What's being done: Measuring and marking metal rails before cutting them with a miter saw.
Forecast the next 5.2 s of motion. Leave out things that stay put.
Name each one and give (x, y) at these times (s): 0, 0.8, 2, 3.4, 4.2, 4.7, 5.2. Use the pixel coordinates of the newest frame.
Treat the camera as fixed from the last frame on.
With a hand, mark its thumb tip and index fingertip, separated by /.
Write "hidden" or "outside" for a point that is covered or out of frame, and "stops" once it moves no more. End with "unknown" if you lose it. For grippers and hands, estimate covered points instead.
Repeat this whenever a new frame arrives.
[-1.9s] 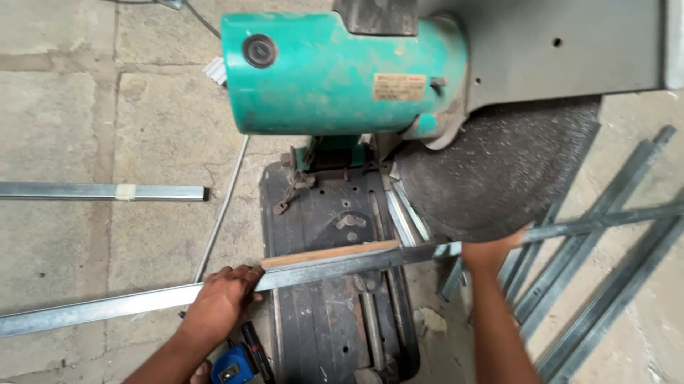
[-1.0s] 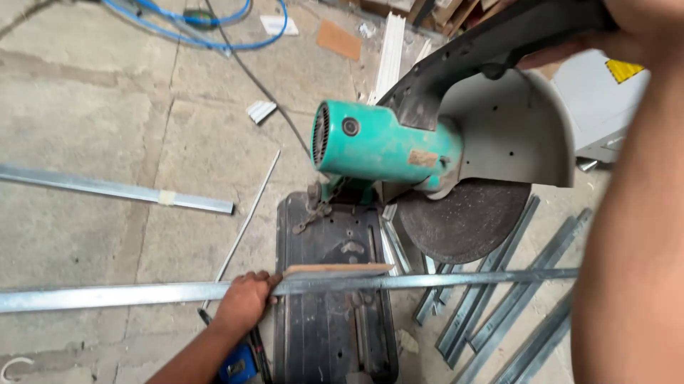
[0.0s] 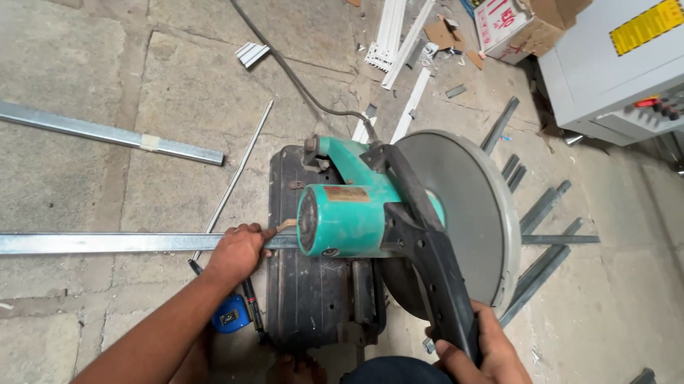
teal miter saw: (395, 224) (413, 188) (393, 231) (398, 233) (398, 230) (431, 145) (421, 138)
long metal rail: (198, 242) (204, 239) (201, 241) (201, 243) (215, 232) (211, 237) (224, 243)
left hand: (267, 251)/(274, 231) (269, 247)/(274, 227) (270, 250)/(270, 231) (274, 250)/(272, 233) (284, 240)/(280, 223) (283, 243)/(280, 227) (275, 253)/(271, 235)
right hand: (442, 337)/(452, 301) (472, 251)/(480, 237) (419, 332)/(426, 296) (419, 341)/(427, 300) (429, 332)/(441, 284) (601, 61)/(614, 52) unknown

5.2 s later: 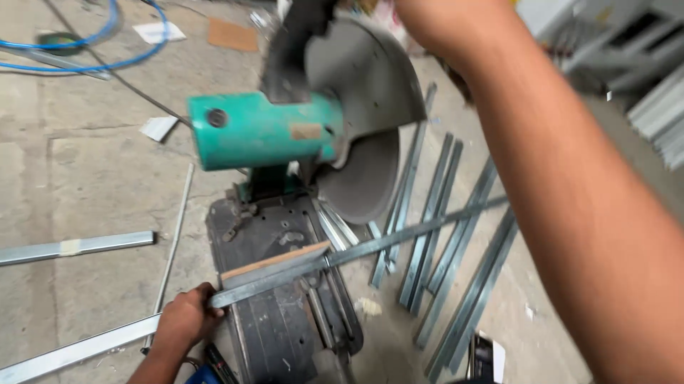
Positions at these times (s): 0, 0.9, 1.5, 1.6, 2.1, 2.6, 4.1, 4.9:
long metal rail: (160, 323) (216, 306) (230, 298) (232, 300) (220, 303) (213, 300) (159, 320) (155, 325)
short metal rail: (417, 229) (439, 223) (477, 261) (479, 267) (398, 213) (369, 255) (367, 289) (367, 289)
left hand: (221, 312)/(213, 295) (204, 320)/(196, 299) (205, 317)/(202, 301) (206, 317)/(202, 302) (197, 319)/(192, 300) (216, 309)/(206, 293) (141, 339)/(123, 324) (141, 343)/(124, 325)

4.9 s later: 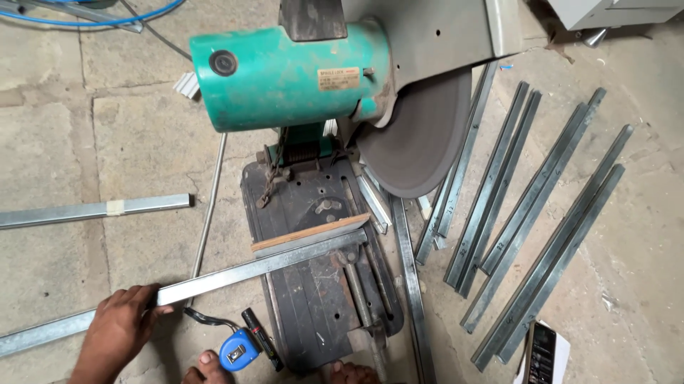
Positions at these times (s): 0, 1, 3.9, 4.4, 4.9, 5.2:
long metal rail: (187, 289) (215, 280) (358, 243) stops
blue tape measure: (237, 351) (237, 351) hidden hidden hidden (187, 286)
left hand: (170, 307)/(155, 288) (53, 339)/(40, 324) (292, 375)/(303, 366) unknown

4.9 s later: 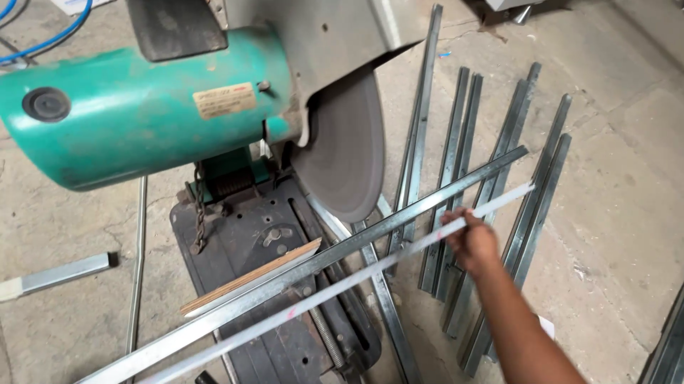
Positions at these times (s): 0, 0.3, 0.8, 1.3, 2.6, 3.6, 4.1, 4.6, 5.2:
blue tape measure: hidden (97, 374) (140, 354) (143, 357) outside outside outside outside outside
black marker pen: (205, 379) (205, 379) (205, 379) (205, 379) (205, 379) (205, 379) outside outside (264, 379)
left hand: (89, 378)/(85, 370) (122, 367)/(105, 365) (163, 352)/(149, 350) (166, 355)/(155, 354) outside outside stops
right hand: (468, 211)/(455, 210) (395, 215)/(388, 226) (401, 206)/(398, 216) (399, 209)/(397, 219) (408, 216)/(404, 220) (435, 200)/(438, 200) outside outside (274, 383)/(285, 359)

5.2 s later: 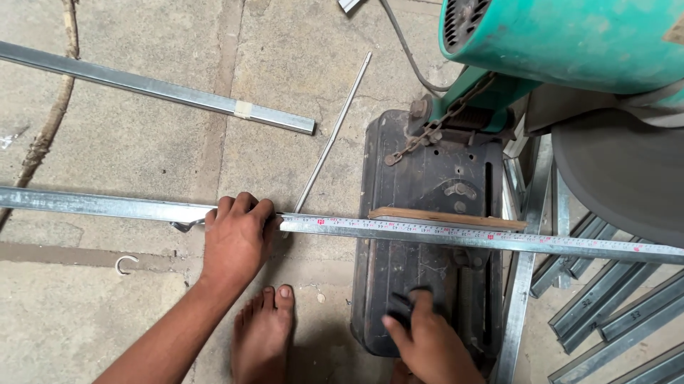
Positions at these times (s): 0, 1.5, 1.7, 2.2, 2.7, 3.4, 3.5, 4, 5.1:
blue tape measure: (263, 224) (263, 219) (263, 220) (265, 220) (265, 222) (276, 229) (275, 230) (247, 253) (247, 292)
black marker pen: (404, 306) (404, 251) (402, 252) (401, 251) (407, 253) (383, 318) (384, 319) (350, 328) (330, 311)
left hand: (276, 222)/(266, 215) (269, 225)/(265, 216) (269, 225)/(265, 217) (266, 226)/(263, 217) (266, 228)/(264, 218) (290, 232)/(282, 223) (288, 232)/(280, 224) (283, 261)/(258, 229) (300, 308)/(304, 300)
right hand: (401, 312)/(412, 298) (374, 241)/(381, 236) (373, 242)/(379, 236) (372, 241)/(380, 238) (373, 251)/(379, 247) (350, 322)/(356, 315) (350, 324)/(356, 316) (334, 318)/(324, 303) (318, 309)/(315, 285)

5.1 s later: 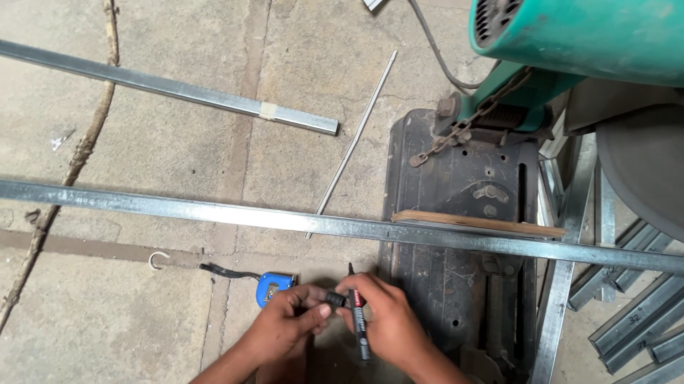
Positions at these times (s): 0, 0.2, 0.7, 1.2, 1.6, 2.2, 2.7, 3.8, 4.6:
long metal rail: (342, 226) (342, 226) (342, 226) (342, 226) (342, 226) (445, 228) (460, 232) (547, 244) (555, 244)
black marker pen: (358, 317) (396, 308) (390, 308) (369, 319) (373, 341) hidden hidden hidden hidden
black marker cap: (335, 299) (333, 297) (343, 302) (329, 315) (342, 330) hidden hidden hidden hidden
left hand: (326, 310)/(329, 301) (324, 298)/(333, 296) (332, 301)/(342, 305) (345, 316)/(345, 321) (359, 343)/(348, 337) (208, 230)/(198, 196) (317, 237)/(308, 212) (364, 242)/(359, 220) (359, 239)/(359, 218)
right hand: (344, 313)/(341, 289) (363, 305)/(354, 283) (370, 301)/(355, 295) (391, 315)/(388, 312) (378, 341)/(387, 342) (573, 282)/(599, 252) (557, 261)/(580, 218) (538, 257)/(540, 233) (533, 254)/(536, 233)

